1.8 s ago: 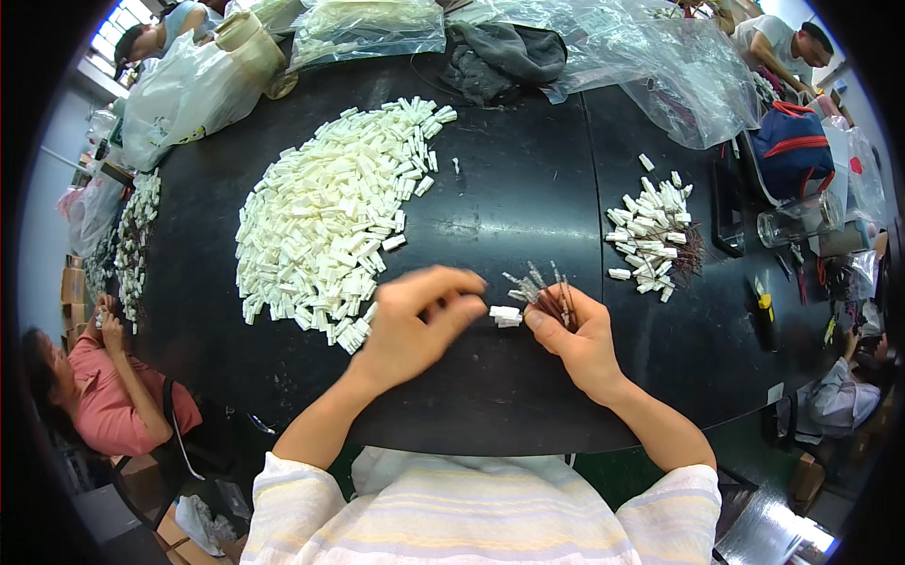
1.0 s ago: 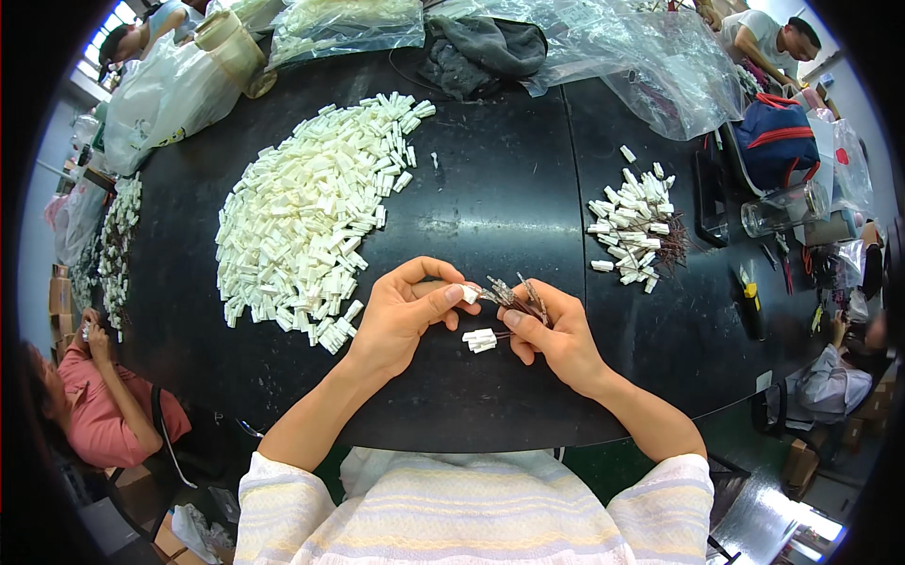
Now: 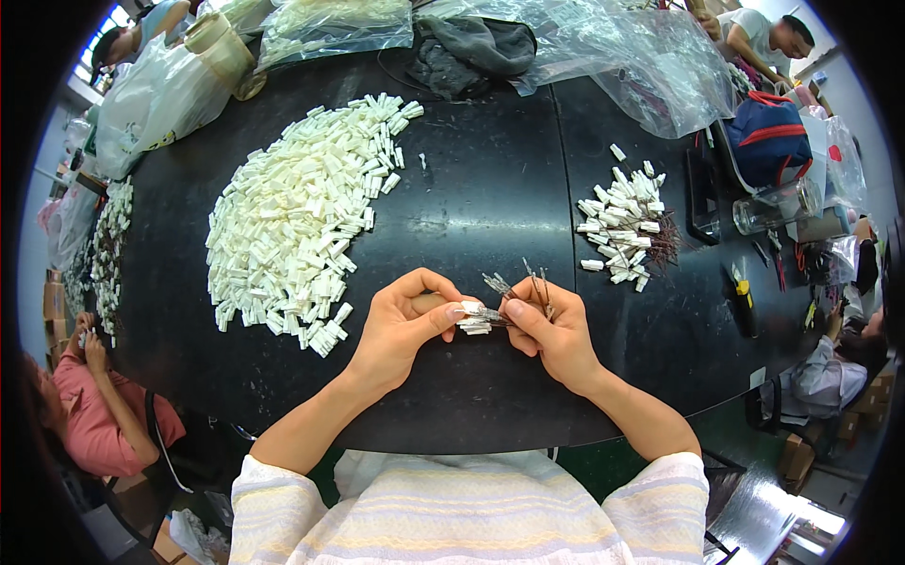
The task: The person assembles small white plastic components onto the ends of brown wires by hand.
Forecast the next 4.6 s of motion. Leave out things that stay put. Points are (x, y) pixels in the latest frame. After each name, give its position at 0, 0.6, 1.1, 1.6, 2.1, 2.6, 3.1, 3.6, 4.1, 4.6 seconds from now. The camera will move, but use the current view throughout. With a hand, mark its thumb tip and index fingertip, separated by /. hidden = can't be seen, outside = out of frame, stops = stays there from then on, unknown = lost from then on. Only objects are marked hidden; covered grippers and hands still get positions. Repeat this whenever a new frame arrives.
bundle of brown wires: (520, 301) (520, 311) (521, 305) (520, 305) (522, 302) (514, 304) (514, 311) (511, 308) (507, 313) (603, 263)
bunch of wires with white connectors: (475, 323) (473, 336) (471, 325) (475, 320) (475, 320) (472, 326) (472, 319) (470, 317) (466, 328) (440, 282)
left hand: (460, 309)/(455, 300) (463, 321)/(459, 317) (458, 303)/(464, 298) (457, 323)/(461, 303) (462, 312)/(470, 289) (455, 302)/(472, 287) (470, 332)/(487, 297) (469, 327)/(486, 301) (473, 327)/(484, 312) (441, 277)/(451, 271)
right hand: (508, 309)/(509, 313) (498, 323)/(501, 324) (499, 317)/(500, 320) (495, 323)/(496, 310) (501, 315)/(496, 312) (496, 319)/(493, 318) (495, 333)/(494, 317) (488, 327)/(490, 312) (484, 331)/(489, 324) (590, 252)/(571, 266)

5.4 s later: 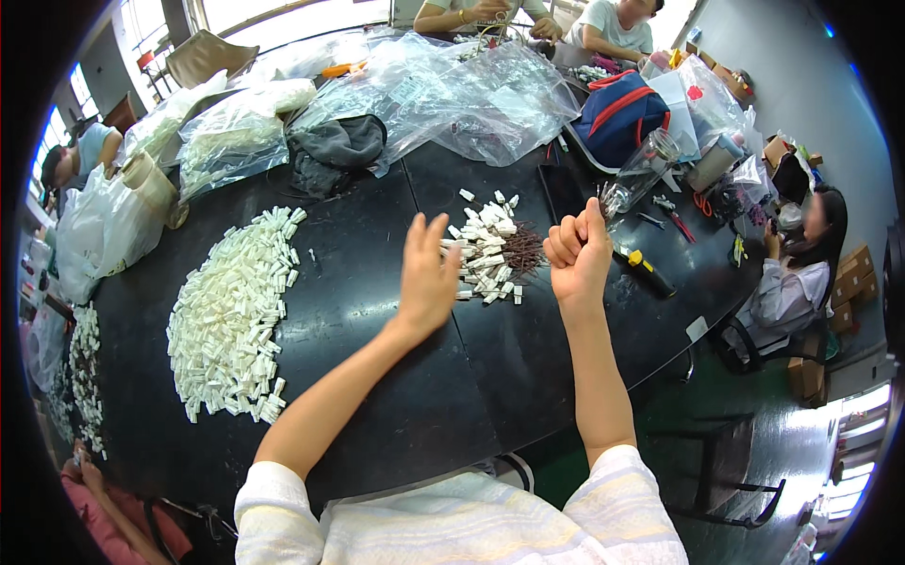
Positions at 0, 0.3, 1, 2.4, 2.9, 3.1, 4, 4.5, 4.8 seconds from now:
bundle of brown wires: (605, 206) (640, 218) (472, 254) (401, 311) (404, 325) (403, 331) (393, 331) (402, 334) (401, 340)
white plastic connector: hidden hidden hidden hidden (357, 347) (361, 351) (369, 353) (376, 365) (376, 370)
white plastic connector: hidden hidden hidden (294, 297) (294, 297) (294, 297) (296, 295) (351, 348) (362, 356)
left hand: (454, 248)/(440, 216) (504, 231)/(484, 207) (414, 245)/(419, 270) (337, 319)/(336, 314) (350, 355)/(345, 351) (353, 360)/(348, 354) (296, 303)/(294, 290) (355, 360)/(354, 344) (364, 365)/(363, 350)
right hand: (599, 200)/(587, 237) (633, 206)/(616, 240) (424, 244)/(436, 262) (392, 320)/(386, 324) (390, 348)/(398, 345) (387, 351)/(395, 348) (388, 340)/(389, 343) (391, 349)/(395, 348) (388, 351)/(395, 350)

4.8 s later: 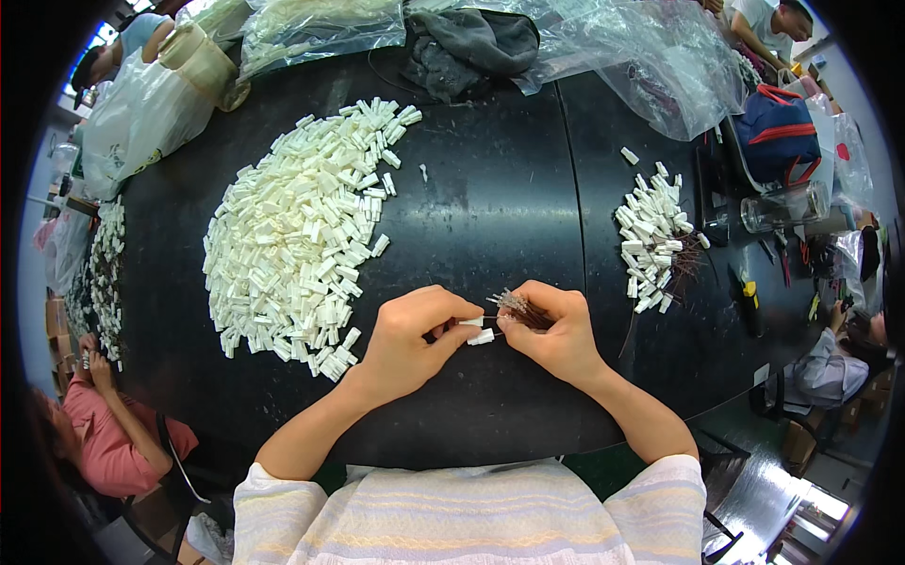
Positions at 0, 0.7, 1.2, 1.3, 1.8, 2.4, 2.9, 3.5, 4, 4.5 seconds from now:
white plastic connector: (379, 246) (423, 276) (458, 301) (464, 304) (475, 313) (486, 327) (484, 323) hidden hidden hidden
left hand: (468, 328)/(473, 312) (382, 244)/(382, 231) (456, 300)/(469, 286) (458, 301)/(469, 291) (467, 311)/(477, 305) (480, 326)/(481, 325) (479, 325)/(478, 322) (347, 278)/(350, 267) (449, 325)/(446, 315) (454, 324)/(456, 318)
right hand: (503, 318)/(509, 318) (506, 310)/(503, 309) (509, 315)/(515, 310) (508, 316)/(516, 311) (503, 322)/(514, 317) (500, 325)/(502, 321) (499, 324)/(504, 324) (506, 315)/(493, 307) (502, 324)/(510, 318) (499, 325)/(509, 321)

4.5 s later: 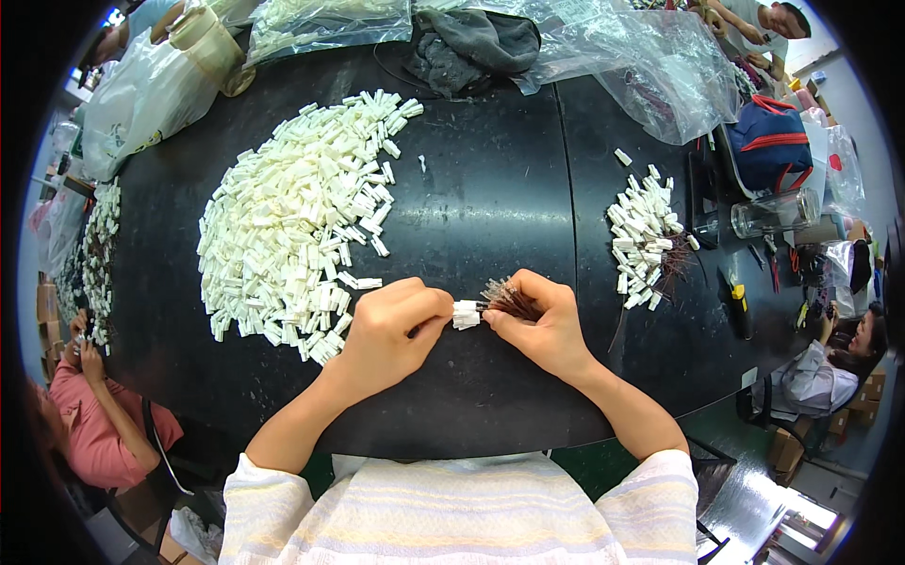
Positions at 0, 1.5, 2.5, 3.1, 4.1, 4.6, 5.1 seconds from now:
bundle of brown wires: (509, 299) (505, 305) (509, 302) (526, 281) (504, 301) stops
white plastic connector: hidden (455, 312) (478, 310) hidden hidden hidden hidden
white plastic connector: hidden hidden hidden (436, 317) (443, 293) (459, 296) (470, 309)
left hand: (446, 312)/(448, 305) (452, 286)/(446, 302) (474, 304)/(466, 318) (442, 328)/(444, 312) (439, 271)/(441, 283) (455, 274)/(450, 297) (468, 292)/(456, 313)
right hand: (491, 316)/(500, 311) (488, 321)/(496, 315) (491, 319)/(495, 317) (509, 296)/(507, 296) (494, 316)/(500, 311) stops

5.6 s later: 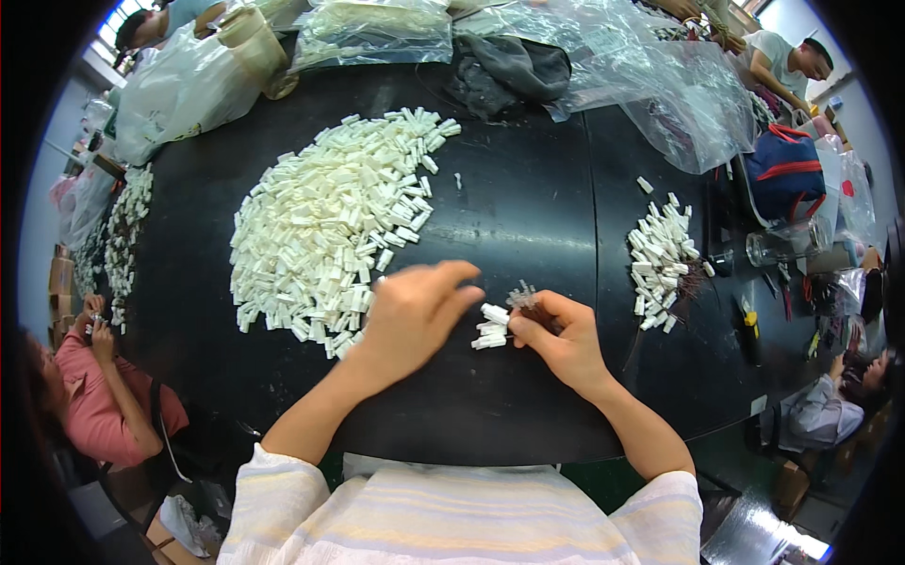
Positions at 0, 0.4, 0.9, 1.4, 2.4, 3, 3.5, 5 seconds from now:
white plastic connector: hidden (418, 287) (475, 311) (493, 314) hidden hidden hidden hidden
white plastic connector: hidden hidden hidden hidden hidden (478, 312) (489, 328) hidden
white plastic connector: hidden hidden (394, 253) (394, 253) (394, 253) (394, 253) (394, 253) (481, 318)
left hand: (468, 294)/(468, 279) (410, 294)/(414, 286) (468, 293)/(468, 301) (490, 308)/(475, 322) (411, 255)/(398, 252) (471, 321)/(471, 306) (473, 331)/(477, 318) (465, 321)/(476, 313)

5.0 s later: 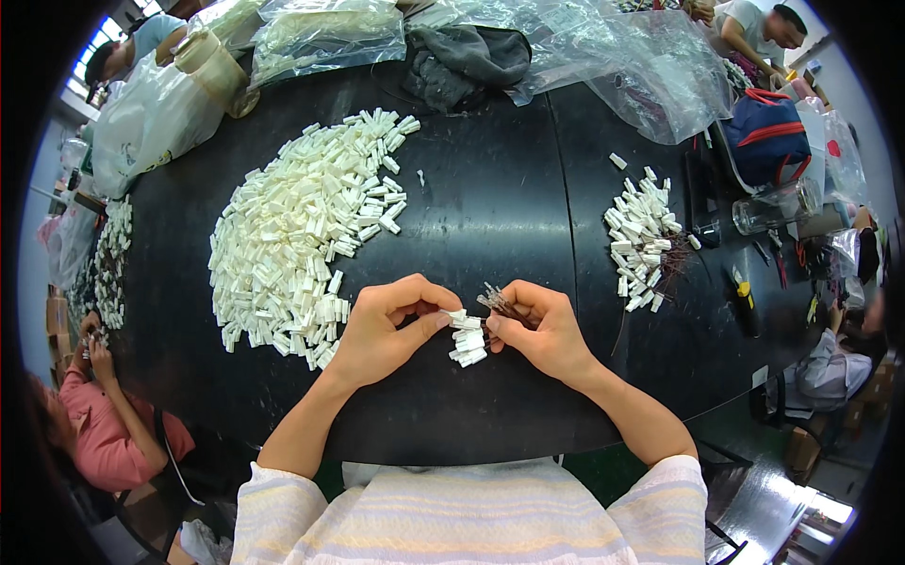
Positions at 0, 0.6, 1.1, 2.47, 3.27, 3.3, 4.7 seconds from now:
bundle of brown wires: (501, 304) (501, 298) (498, 306) (462, 293) (458, 292) (458, 293) (462, 299)
white plastic connector: (457, 315) (462, 314) (474, 321) hidden hidden hidden hidden
left hand: (443, 319)/(453, 310) (444, 317)/(456, 308) (447, 323)/(458, 309) (399, 275)/(402, 260) (425, 295)/(433, 285) (425, 292)/(433, 284) (432, 305)/(437, 299)
right hand: (490, 322)/(495, 323) (492, 314)/(495, 315) (486, 320)/(490, 321) (463, 309)/(467, 307) stops

